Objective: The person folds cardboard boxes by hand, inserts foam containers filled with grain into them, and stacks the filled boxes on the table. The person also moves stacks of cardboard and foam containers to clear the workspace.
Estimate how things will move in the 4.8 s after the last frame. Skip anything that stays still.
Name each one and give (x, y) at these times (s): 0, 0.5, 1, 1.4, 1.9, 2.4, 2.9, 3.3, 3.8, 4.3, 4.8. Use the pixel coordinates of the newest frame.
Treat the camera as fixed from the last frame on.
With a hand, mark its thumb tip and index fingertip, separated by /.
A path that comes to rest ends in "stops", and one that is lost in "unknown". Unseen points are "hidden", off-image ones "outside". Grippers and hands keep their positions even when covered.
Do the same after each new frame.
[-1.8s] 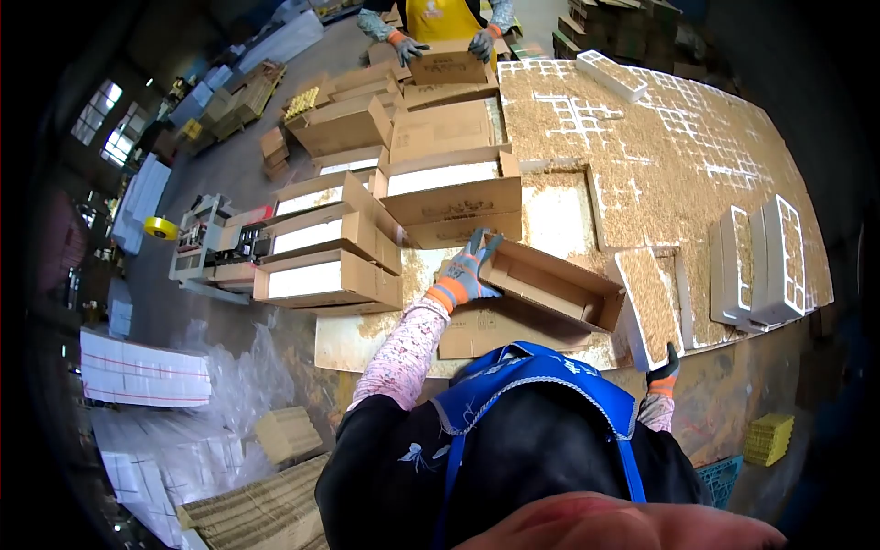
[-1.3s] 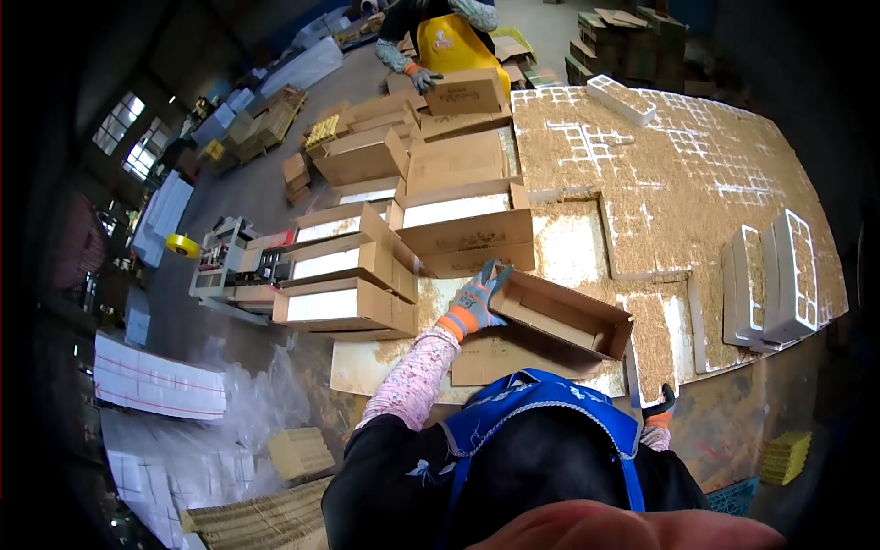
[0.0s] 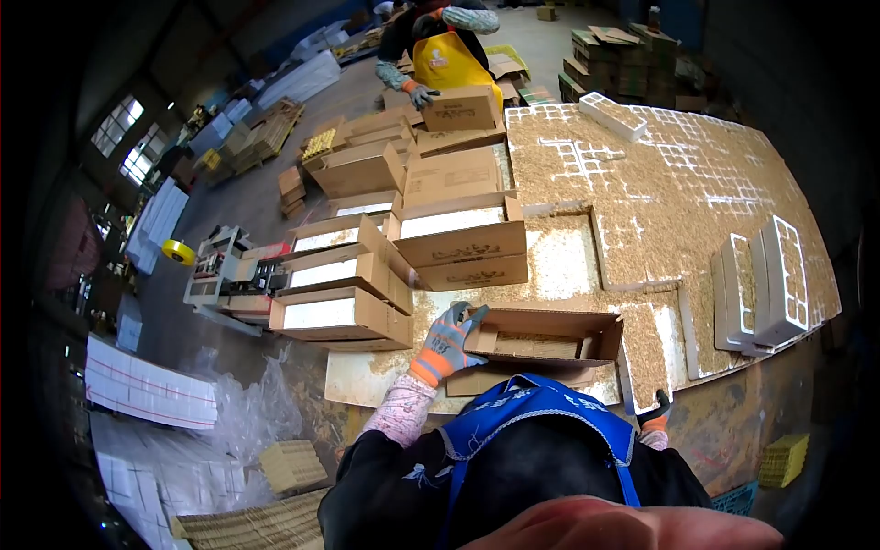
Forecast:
open cardboard box: (543, 337) (543, 334) (542, 338) (534, 345) (531, 358) (528, 361) (537, 360) (541, 350) (551, 338) stops
left hand: (487, 360)/(485, 306) (489, 358)/(483, 304) (491, 367)/(483, 311) (465, 351)/(458, 324) (471, 347)/(469, 329) (481, 342)/(482, 329) (487, 342)/(488, 334) (465, 327)/(468, 326) (507, 345)/(493, 311) (507, 342)/(501, 300) (499, 340)/(499, 295)
right hand: (661, 392)/(656, 378) (660, 391)/(654, 378) (659, 388)/(663, 392) (601, 354)/(601, 340) (586, 354)/(589, 339) (591, 345)/(595, 328) (590, 350)/(599, 330) (594, 355)/(600, 345) (637, 344)/(646, 340) (648, 398)/(648, 392) (650, 388)/(644, 385)

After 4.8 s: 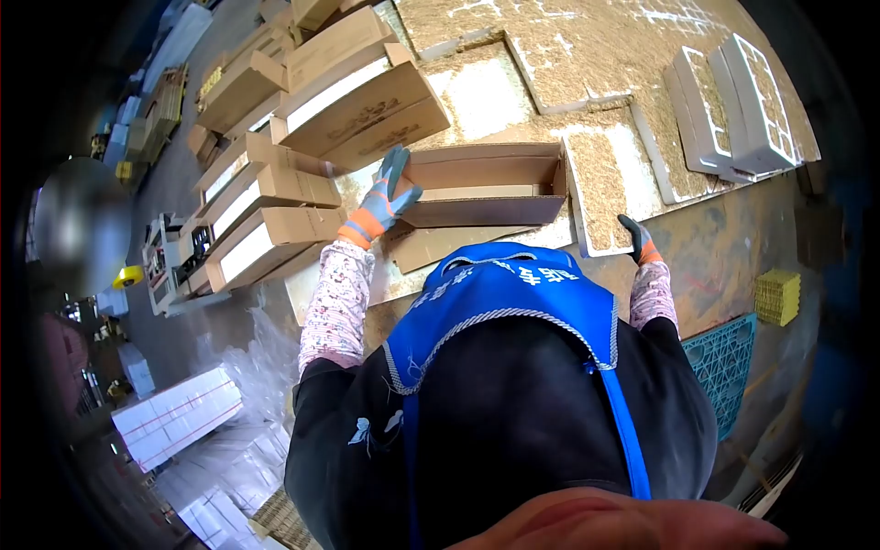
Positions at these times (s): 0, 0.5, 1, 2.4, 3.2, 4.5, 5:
open cardboard box: (481, 186) (456, 197) (448, 200) (476, 179) (452, 213) (261, 92) (265, 95)
grain-filled foam container: (598, 192) (609, 105) (455, 104) (474, 192) (465, 212) (260, 71) (263, 81)
left hand: (422, 202)/(405, 152) (425, 191)/(404, 138) (431, 182)/(405, 131) (415, 195)/(416, 172) (404, 239)/(419, 238) (318, 138)/(282, 135) (325, 132)/(291, 144)
right hand: (622, 218)/(615, 215) (649, 166)/(649, 137) (521, 102)/(510, 89) (529, 231)/(523, 203) (549, 205)/(541, 191) outside/(372, 13) (379, 11)/(379, 32)

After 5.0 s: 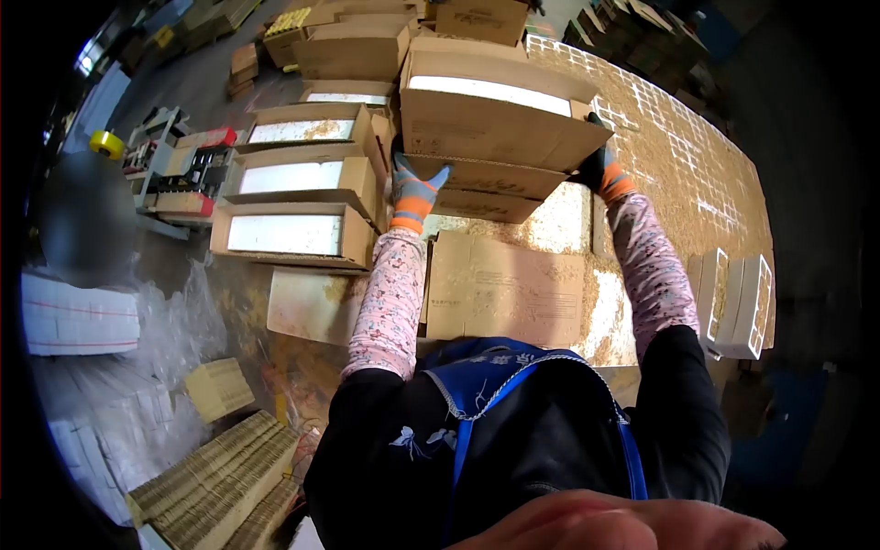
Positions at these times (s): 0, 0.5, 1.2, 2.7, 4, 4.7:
open cardboard box: (495, 117) (496, 120) (459, 79) (442, 78) stops
grain-filled foam container: (490, 95) (495, 101) (443, 61) (466, 60) stops
foam-packed cardboard box: (487, 179) (487, 179) (446, 140) stops
foam-packed cardboard box: (484, 206) (484, 206) (452, 173) stops
dusty flattened cardboard box: (505, 289) (505, 289) (505, 289) (589, 305) (610, 313) (629, 313)
flattened printed cardboard box: hidden hidden hidden (555, 337) (555, 337) (479, 276)
left hand: (446, 169)/(396, 151) (437, 175)/(399, 158) (427, 163)/(385, 161) (528, 331)/(504, 307) (586, 312)/(586, 272) (522, 327)/(494, 287)
right hand: (589, 117)/(563, 127) (593, 156)/(561, 159) (501, 160)/(502, 151) (632, 343)/(643, 325) (648, 335)/(639, 316) (600, 250)/(615, 231)

